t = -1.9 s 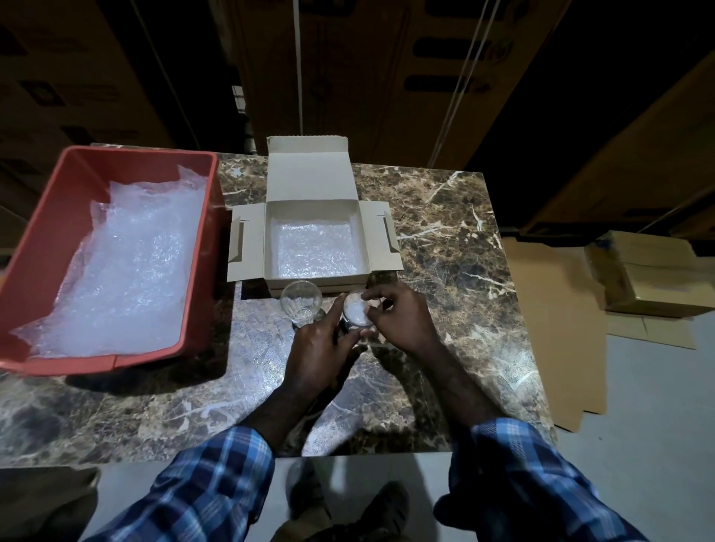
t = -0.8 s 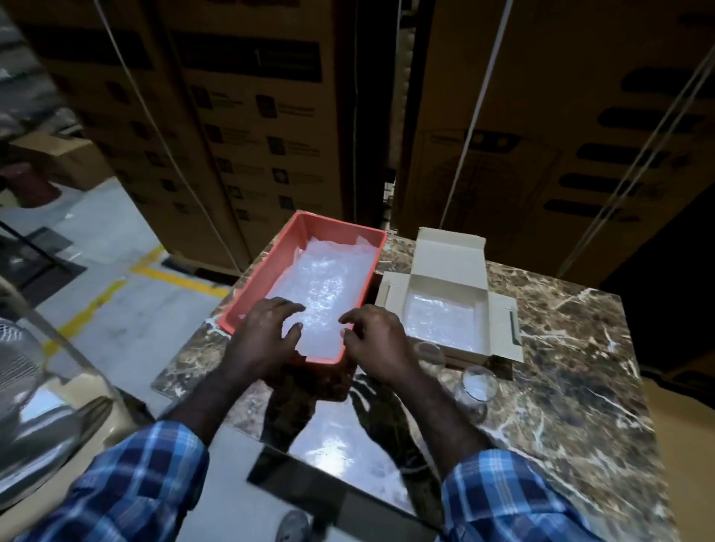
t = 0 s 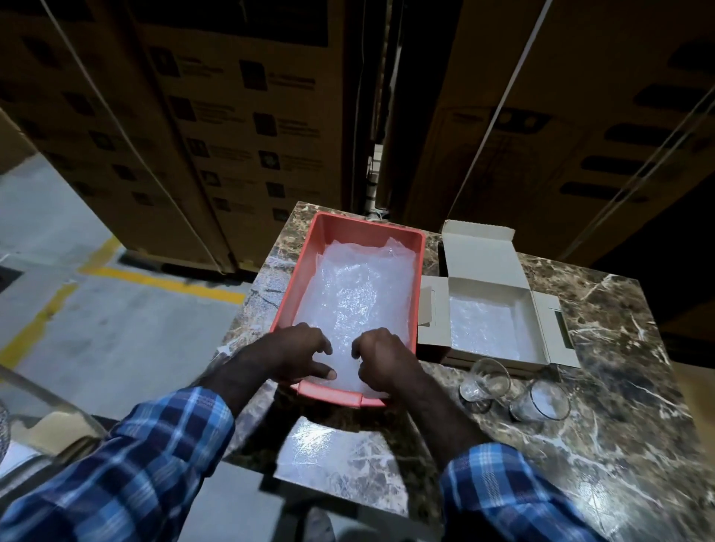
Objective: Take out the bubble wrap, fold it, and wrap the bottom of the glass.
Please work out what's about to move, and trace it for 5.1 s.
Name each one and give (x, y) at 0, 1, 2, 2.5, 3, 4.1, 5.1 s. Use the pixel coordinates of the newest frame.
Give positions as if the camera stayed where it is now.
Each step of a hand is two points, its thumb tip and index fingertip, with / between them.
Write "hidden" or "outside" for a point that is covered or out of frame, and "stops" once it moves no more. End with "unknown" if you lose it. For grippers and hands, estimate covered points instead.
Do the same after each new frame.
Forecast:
left hand: (335, 372)/(331, 347) (336, 356)/(336, 359) (335, 379)/(341, 376) (338, 341)/(333, 347) (340, 343)/(334, 349) (342, 345)/(339, 351) (338, 316)/(335, 325)
right hand: (371, 361)/(359, 354) (372, 359)/(368, 352) (372, 371)/(366, 360) (368, 370)/(365, 352) (349, 358)/(363, 341) (367, 357)/(367, 354) (373, 378)/(377, 380)

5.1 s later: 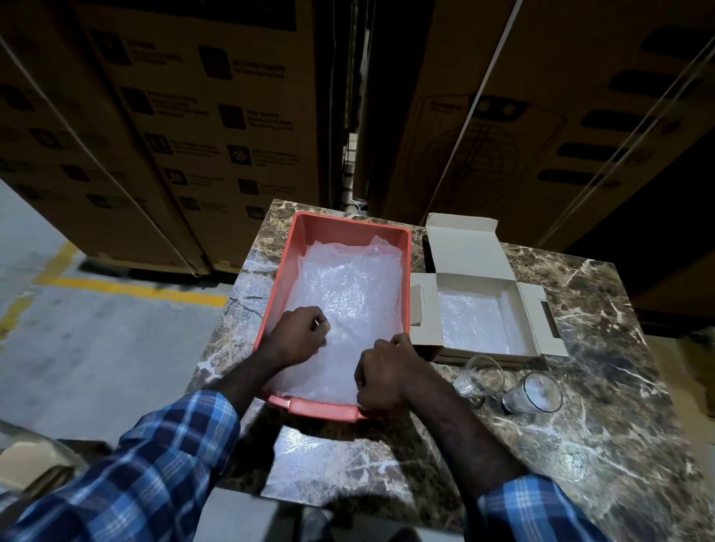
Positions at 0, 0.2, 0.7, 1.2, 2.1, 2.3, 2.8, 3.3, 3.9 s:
clear bubble wrap sheet: (342, 325) (343, 325) (345, 308) (351, 263) (554, 293) (664, 346) outside outside (637, 456)
left hand: (326, 323)/(324, 333) (332, 313)/(330, 321) (336, 346)/(332, 326) (317, 247)/(314, 246) (491, 256)/(502, 239) (610, 312)/(643, 305) (652, 420)/(684, 421) (668, 351)/(686, 358) (591, 517)/(585, 473)
right hand: (368, 388)/(372, 389) (356, 371)/(367, 369) (362, 324)/(364, 324) (405, 231)/(396, 226) (668, 275)/(665, 251) outside outside outside (698, 501)/(688, 496)

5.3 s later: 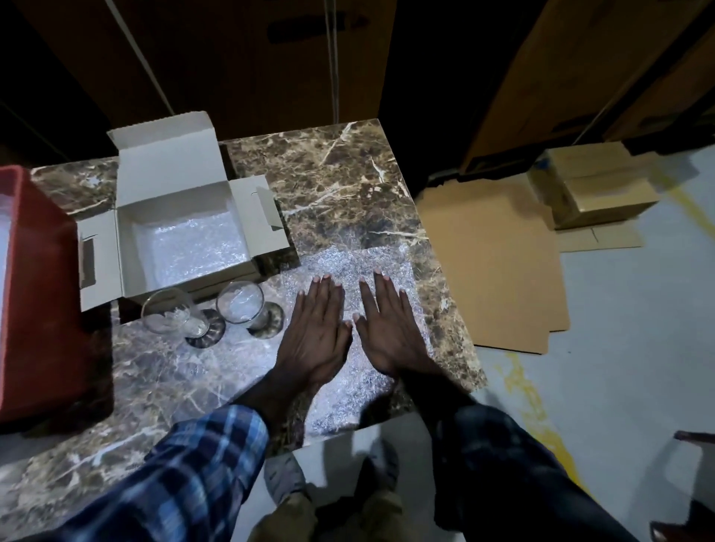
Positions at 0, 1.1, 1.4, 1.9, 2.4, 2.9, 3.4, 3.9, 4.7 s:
clear bubble wrap sheet: (355, 333) (362, 337) (361, 333) (373, 341) (369, 324) (367, 316) (368, 315) (368, 316) (356, 320)
left hand: (344, 321)/(334, 284) (349, 430)/(350, 408) (344, 414)/(335, 416) (331, 385)/(325, 380) (308, 326)/(313, 331) (308, 300)/(303, 302) (311, 310)/(298, 294) (320, 338)/(308, 317) (344, 320)/(338, 292)
right hand: (359, 313)/(367, 278) (404, 409)/(394, 396) (430, 393)/(421, 396) (434, 342)/(443, 346) (429, 321)/(436, 324) (422, 283)/(420, 285) (427, 282)/(429, 277) (435, 286)/(429, 284) (356, 320)/(358, 292)

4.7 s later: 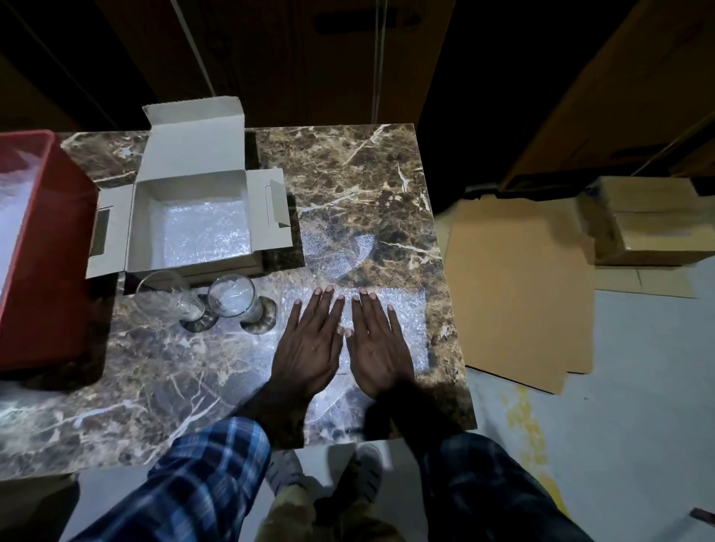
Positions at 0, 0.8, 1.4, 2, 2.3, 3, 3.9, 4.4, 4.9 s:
clear bubble wrap sheet: (351, 331) (353, 332) (351, 332) (352, 332) (351, 332) (346, 370) stops
left hand: (337, 330)/(337, 299) (334, 345)/(330, 312) (320, 382)/(313, 339) (327, 371)/(333, 352) (307, 365)/(309, 354) (282, 396)/(278, 402) (273, 355)/(263, 344) (330, 387)/(333, 352) (310, 386)/(296, 342)
right hand: (350, 332)/(358, 302) (352, 343)/(364, 311) (367, 377)/(375, 341) (370, 365)/(363, 360) (378, 372)/(372, 356) (412, 375)/(404, 375) (414, 346)/(422, 334) (352, 386)/(351, 350) (368, 375)/(388, 334)

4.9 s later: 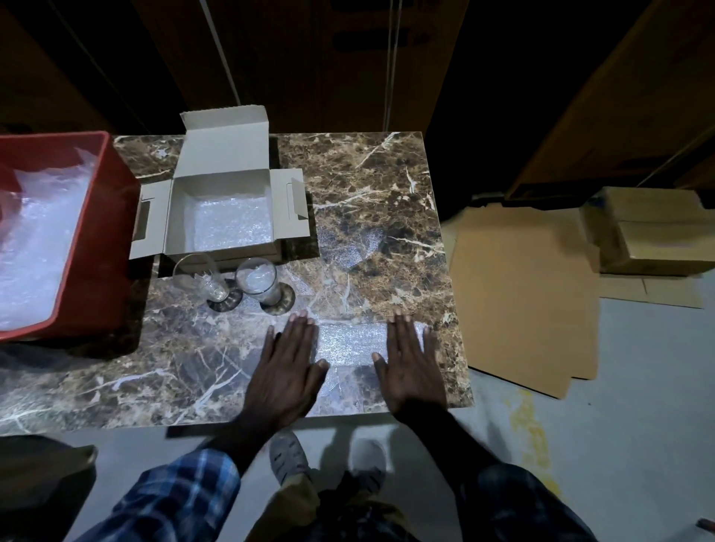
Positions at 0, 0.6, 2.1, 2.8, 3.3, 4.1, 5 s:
clear bubble wrap sheet: (353, 344) (353, 344) (339, 337) (340, 345) (340, 346) (341, 338) (337, 336)
left hand: (322, 361)/(310, 322) (323, 370)/(316, 332) (280, 327)/(275, 337) (318, 355)/(318, 342) (318, 363)/(316, 363) (297, 329)/(296, 337) (280, 338)/(275, 340)
right hand: (375, 352)/(393, 317) (388, 366)/(392, 339) (401, 332)/(406, 349) (368, 356)/(364, 341) (371, 361)/(369, 361) (381, 332)/(388, 342) (387, 331)/(402, 315)

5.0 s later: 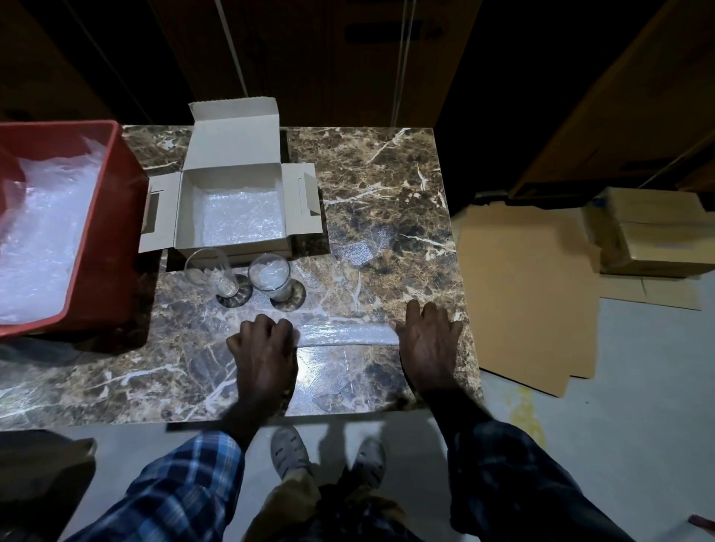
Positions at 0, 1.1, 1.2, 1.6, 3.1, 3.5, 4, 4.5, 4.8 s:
left hand: (292, 335)/(287, 337) (339, 373)/(335, 336) (338, 370)/(333, 334) (332, 365)/(308, 333) (306, 339)/(297, 315) (303, 341)/(295, 320) (345, 364)/(345, 342) stops
right hand: (398, 329)/(413, 314) (357, 365)/(353, 335) (360, 365)/(357, 336) (392, 352)/(411, 323) (374, 340)/(395, 309) (387, 345)/(398, 317) (397, 332)/(407, 325) (380, 335)/(395, 328) (359, 337)/(365, 349)

